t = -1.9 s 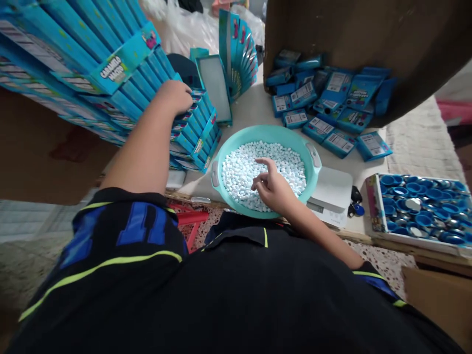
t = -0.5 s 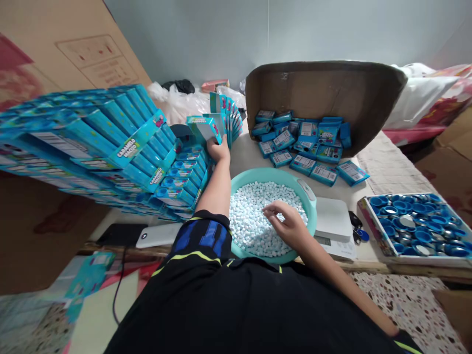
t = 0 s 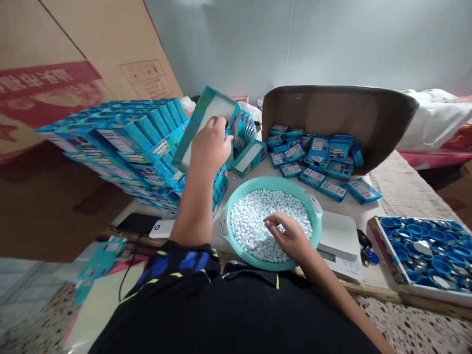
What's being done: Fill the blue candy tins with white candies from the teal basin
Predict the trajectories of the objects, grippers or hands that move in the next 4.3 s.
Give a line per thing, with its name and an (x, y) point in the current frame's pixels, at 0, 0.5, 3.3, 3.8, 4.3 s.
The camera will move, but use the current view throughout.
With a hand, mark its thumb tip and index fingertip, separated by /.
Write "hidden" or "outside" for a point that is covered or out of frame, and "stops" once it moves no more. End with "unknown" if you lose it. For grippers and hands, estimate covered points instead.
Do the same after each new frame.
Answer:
empty teal cardboard display tray: (206, 123) (195, 164) stops
left hand: (231, 137)/(225, 129) (217, 162)/(210, 156) (296, 176)/(291, 172) (293, 177)/(291, 174) (289, 188)/(293, 176)
right hand: (268, 223)/(265, 227) (253, 252)/(249, 233) (255, 236)/(257, 236) (257, 239)/(257, 235) (259, 256)/(257, 247)

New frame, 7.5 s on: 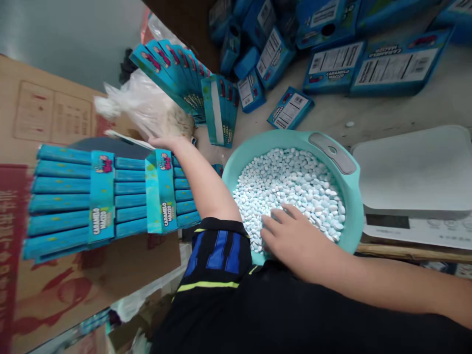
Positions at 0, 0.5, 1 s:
right hand: (272, 248)/(265, 237) (264, 250)/(259, 241) (281, 241)/(264, 233)

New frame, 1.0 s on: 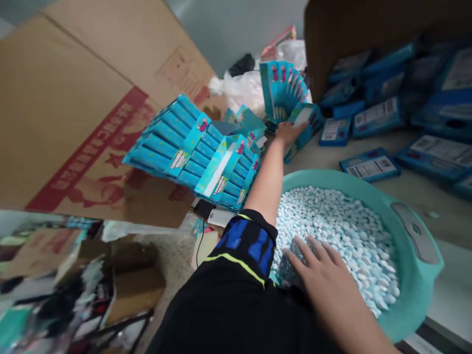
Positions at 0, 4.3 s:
right hand: (296, 268)/(284, 251) (303, 259)/(309, 245)

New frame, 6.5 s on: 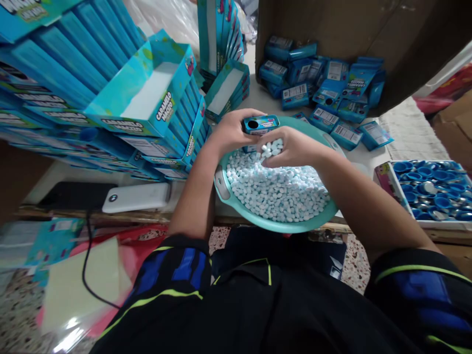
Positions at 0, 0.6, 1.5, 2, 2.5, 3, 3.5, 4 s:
blue candy tin: (260, 128) (259, 137) (256, 138) (256, 136) (257, 136) (258, 137) (258, 139) (254, 139)
handful of white candies: (271, 148) (275, 88) (266, 113) (271, 113) (273, 111) (272, 111) (274, 107) (269, 102)
left hand: (268, 140)/(267, 119) (262, 141)/(267, 125) (267, 143)/(265, 129) (268, 142)/(265, 131) (263, 143)/(258, 122) (266, 142)/(258, 127) (266, 145)/(266, 126) (261, 144)/(255, 122)
right hand: (262, 165)/(257, 157) (260, 70)/(273, 74) (262, 71)/(271, 95) (270, 77)/(274, 99) (272, 61)/(273, 97) (280, 60)/(270, 96) (290, 49)/(271, 95) (266, 54)/(264, 101)

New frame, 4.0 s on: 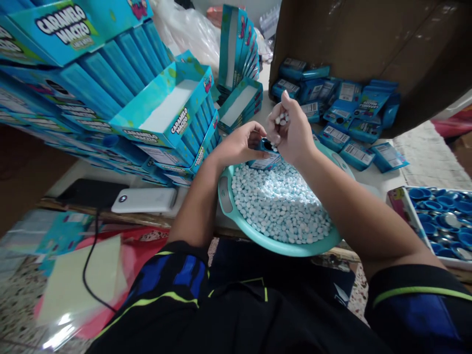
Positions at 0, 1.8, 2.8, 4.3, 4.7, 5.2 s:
left hand: (270, 159)/(266, 137) (273, 150)/(262, 136) stops

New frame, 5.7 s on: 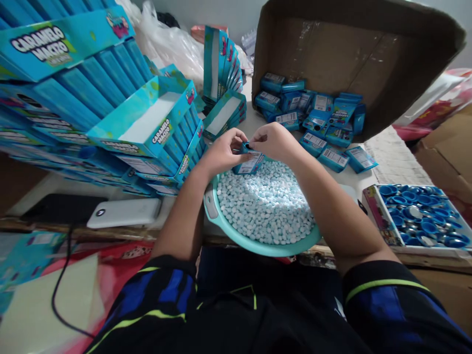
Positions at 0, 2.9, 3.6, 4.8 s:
handful of white candies: hidden (252, 144) (257, 150) (267, 137)
left hand: (256, 159)/(246, 144) (254, 169)/(254, 151) (257, 171)/(256, 161) (257, 171)/(262, 159)
right hand: (252, 145)/(254, 151) (231, 141)/(240, 137) (227, 137)/(238, 134) (261, 115)/(269, 133)

